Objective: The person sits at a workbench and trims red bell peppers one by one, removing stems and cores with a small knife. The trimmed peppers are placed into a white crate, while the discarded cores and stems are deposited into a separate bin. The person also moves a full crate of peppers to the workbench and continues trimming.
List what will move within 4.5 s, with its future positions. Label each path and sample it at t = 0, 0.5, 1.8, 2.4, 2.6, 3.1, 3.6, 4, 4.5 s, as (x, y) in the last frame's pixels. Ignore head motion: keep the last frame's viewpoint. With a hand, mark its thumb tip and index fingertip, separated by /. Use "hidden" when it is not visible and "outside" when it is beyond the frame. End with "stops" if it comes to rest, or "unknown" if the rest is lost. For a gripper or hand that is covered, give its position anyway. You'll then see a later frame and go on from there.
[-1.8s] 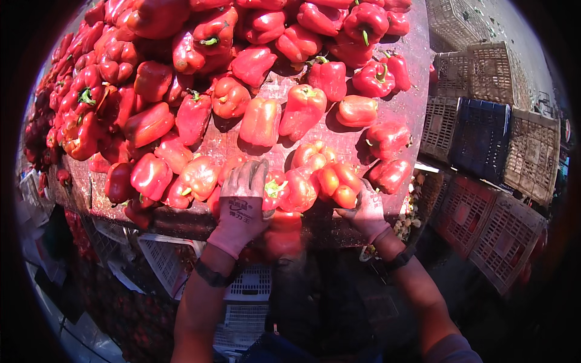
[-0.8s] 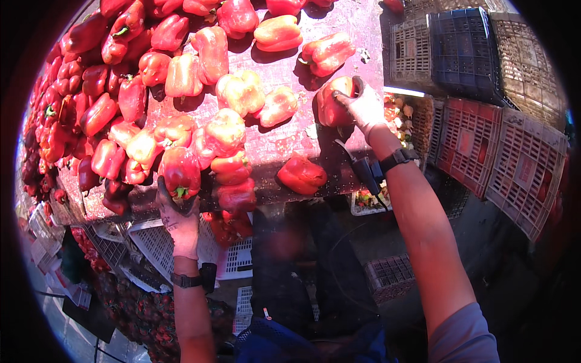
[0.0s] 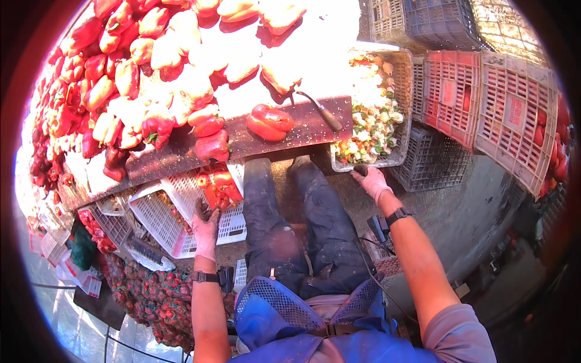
small red bell pepper: hidden (381, 181) (375, 174) (369, 187) (367, 192) (311, 126) stops
left hand: (217, 210)/(199, 198) (222, 223)/(215, 208) (218, 252)/(220, 252) (236, 252)/(233, 245) (243, 253)/(240, 245) (234, 265)/(231, 258) (309, 288)/(304, 283) (311, 294)/(308, 289) (297, 297)/(296, 293)
right hand: (351, 174)/(356, 168) (351, 234)/(356, 231) (368, 180)/(384, 171) (363, 189)/(373, 180) (361, 197)/(372, 180) (308, 137)/(324, 100) (342, 149)/(349, 122) (354, 180)/(357, 162) (324, 189)/(329, 177)

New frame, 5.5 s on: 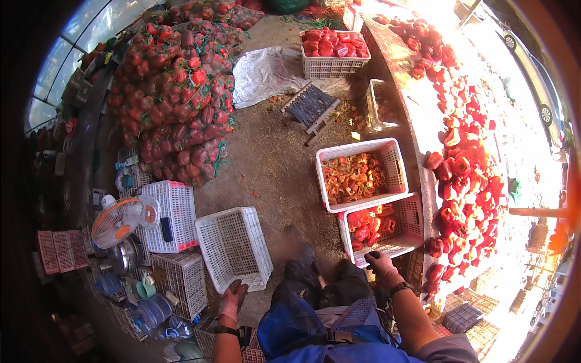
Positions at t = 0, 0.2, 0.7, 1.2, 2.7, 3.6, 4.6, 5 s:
left hand: (245, 286)/(241, 282) (218, 262)/(216, 258) (217, 241)/(218, 243) (201, 151)/(202, 154) (296, 47)/(299, 42) (334, 37)/(335, 32) (349, 54)/(359, 47) (351, 56)/(360, 49)
right hand: (366, 257)/(366, 259) (345, 235)/(346, 237) (336, 196)/(341, 205) (308, 98)/(311, 105) (308, 49)/(313, 55) (347, 51)/(355, 57) (336, 54)/(344, 61) (341, 56)/(351, 64)

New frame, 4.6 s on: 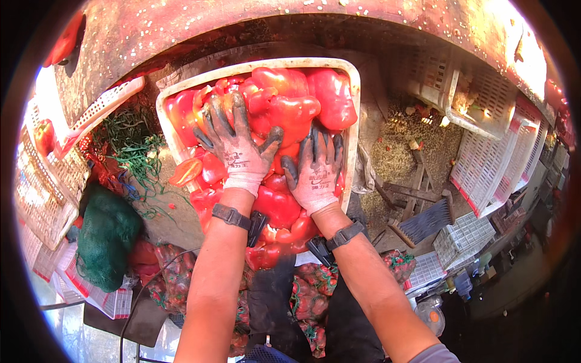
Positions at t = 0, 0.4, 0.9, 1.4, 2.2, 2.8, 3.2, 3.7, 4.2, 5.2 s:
white crate full of trimmed red peppers: (263, 159) (263, 159) (263, 159) (263, 159) (263, 159) (263, 159) (263, 159) (263, 159) (267, 157) (264, 142)
left hand: (279, 129)/(236, 94) (283, 117)/(238, 82) (257, 223)/(225, 208) (263, 195)/(233, 180) (275, 211)/(249, 192) (246, 168)/(212, 149) (248, 110)/(218, 85) (249, 106)/(221, 80) (216, 176)/(198, 150) (212, 168)/(207, 149)
right hand: (283, 165)/(304, 138) (285, 146)/(313, 117) (271, 217)/(268, 191) (270, 190)/(266, 169) (285, 213)/(279, 198) (282, 155)/(284, 115) (276, 115)/(274, 80) (276, 112)/(271, 76) (332, 236)/(347, 225) (280, 233)/(279, 223)

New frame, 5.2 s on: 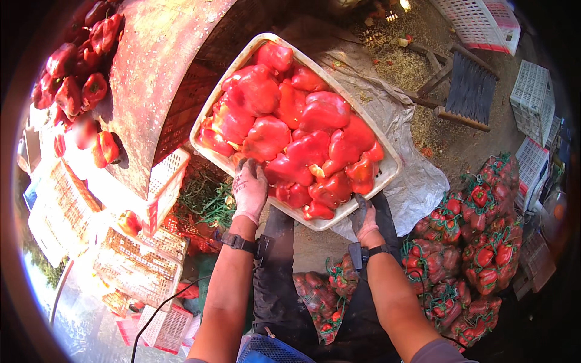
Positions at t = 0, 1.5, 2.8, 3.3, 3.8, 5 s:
white crate full of trimmed red peppers: (295, 132) (296, 176) (489, 210) (547, 186) hidden hidden
left hand: (258, 165)/(248, 157) (177, 138)/(188, 141) (509, 242)/(506, 224) unknown
right hand: (359, 194)/(357, 189) (390, 204)/(385, 199) (516, 252)/(516, 247) (548, 225)/(545, 222) unknown

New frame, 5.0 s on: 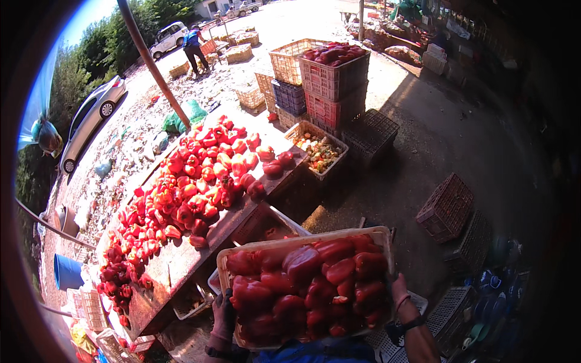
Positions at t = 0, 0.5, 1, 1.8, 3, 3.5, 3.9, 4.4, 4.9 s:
white crate full of trimmed red peppers: (307, 288) (313, 246) (328, 224) (322, 195) (393, 118) (399, 72) (399, 54) (378, 36) (344, 14)
left hand: (228, 290)/(236, 294) (235, 245)/(242, 249) (257, 224)/(259, 224) (257, 200)/(256, 195) (362, 71)/(364, 78) (380, 28)/(379, 36) (378, 26)/(379, 32) (349, 16)/(350, 22) (314, 8)/(316, 11)
right hand: (385, 272)/(387, 273) (386, 234)/(391, 237) (394, 214)/(396, 220) (389, 192)/(392, 198) (456, 185)/(451, 186) (475, 120)/(480, 121) (451, 85)/(449, 88) (430, 48)/(429, 53) (380, 12)/(381, 17)

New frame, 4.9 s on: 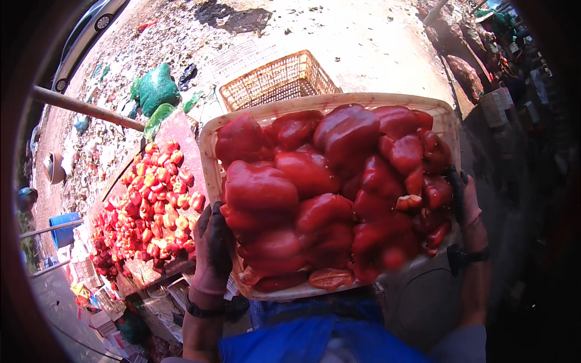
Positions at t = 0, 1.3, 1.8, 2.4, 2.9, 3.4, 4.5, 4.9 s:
white crate full of trimmed red peppers: (329, 195) (311, 159) (320, 160) (318, 160) (318, 160) (312, 163) (312, 168) (311, 171)
left hand: (224, 210)/(235, 207) (206, 174)/(214, 171) (214, 188)/(222, 187) (205, 197)/(212, 195) (215, 215)/(215, 213) (225, 208)/(225, 207) (216, 192)/(216, 190) (224, 180)/(221, 175)
right hand: (452, 170)/(441, 174) (368, 107)/(371, 114) (372, 108)/(377, 117) (377, 114)/(381, 119) (384, 122)/(387, 126) (386, 121)/(388, 126) (383, 105)/(387, 112) (393, 94)/(386, 88)

